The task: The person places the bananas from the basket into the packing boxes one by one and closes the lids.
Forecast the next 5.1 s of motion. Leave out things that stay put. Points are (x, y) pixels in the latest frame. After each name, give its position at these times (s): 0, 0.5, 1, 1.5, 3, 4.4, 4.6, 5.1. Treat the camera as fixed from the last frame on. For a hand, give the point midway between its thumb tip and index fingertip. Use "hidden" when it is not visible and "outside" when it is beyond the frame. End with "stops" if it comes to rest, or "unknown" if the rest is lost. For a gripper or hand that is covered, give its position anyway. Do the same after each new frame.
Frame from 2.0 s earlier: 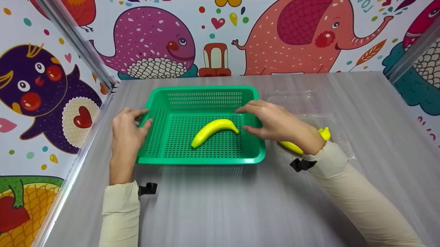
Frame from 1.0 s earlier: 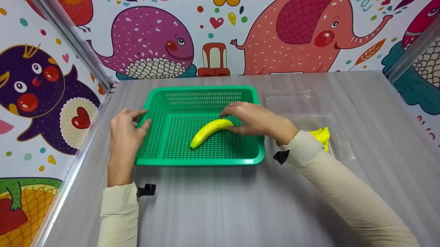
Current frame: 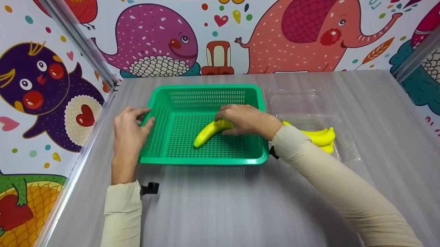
yellow banana: (215, 127) (215, 128) (217, 129) (218, 129) (227, 115) (261, 109) (267, 112) (282, 119)
right hand: (219, 132) (221, 131) (221, 131) (221, 132) (231, 121) (268, 114) (274, 116) (289, 125)

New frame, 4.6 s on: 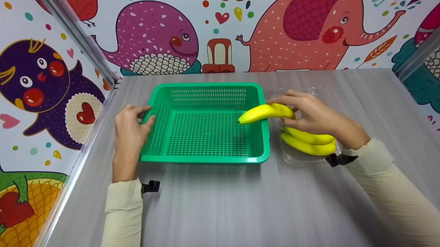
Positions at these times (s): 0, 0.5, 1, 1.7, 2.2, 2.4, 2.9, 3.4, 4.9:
yellow banana: (268, 110) (283, 117) (298, 124) (312, 135) (315, 137) (314, 138) (315, 142) (315, 147) (317, 151)
left hand: (152, 114) (152, 114) (152, 114) (152, 114) (152, 114) (152, 114) (152, 114) (151, 114) (163, 112)
right hand: (275, 115) (290, 124) (307, 132) (321, 142) (322, 144) (323, 145) (325, 148) (324, 153) (342, 136)

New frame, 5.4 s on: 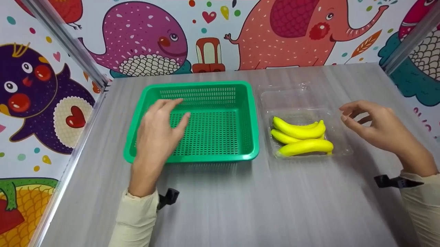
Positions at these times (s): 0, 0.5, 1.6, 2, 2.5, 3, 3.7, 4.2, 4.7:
left hand: (185, 109) (242, 104) (277, 95) (280, 97) (279, 108) (276, 107) (273, 101) (271, 94) (271, 95)
right hand: (339, 119) (335, 107) (327, 105) (325, 107) (326, 108) (324, 108) (328, 101) stops

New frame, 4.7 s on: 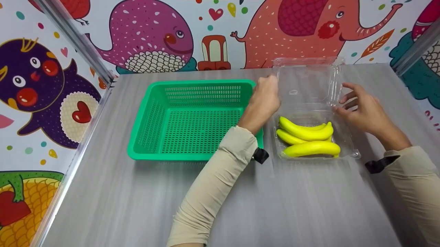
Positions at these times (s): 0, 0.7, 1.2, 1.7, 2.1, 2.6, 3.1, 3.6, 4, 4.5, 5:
clear plastic clamshell box: (310, 115) (312, 115) (315, 117) (316, 122) (317, 127) (316, 131) stops
left hand: (277, 95) (277, 91) (279, 94) (282, 103) (282, 115) (283, 134) (285, 151) (284, 161) (282, 156) (281, 155) (298, 181)
right hand: (336, 100) (340, 101) (349, 96) (359, 99) (367, 109) (369, 122) (365, 133) (356, 140) (356, 143) (355, 145) (358, 144)

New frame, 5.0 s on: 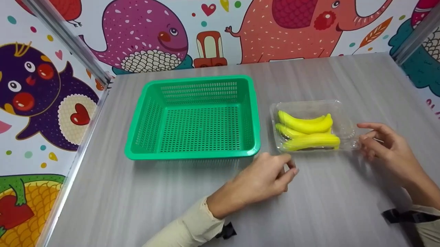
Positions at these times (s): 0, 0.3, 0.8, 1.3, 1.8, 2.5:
left hand: (296, 175) (293, 173) (284, 153) (286, 154) (285, 154) (294, 164)
right hand: (358, 136) (358, 146) (353, 150) (352, 152) (351, 153) (353, 149)

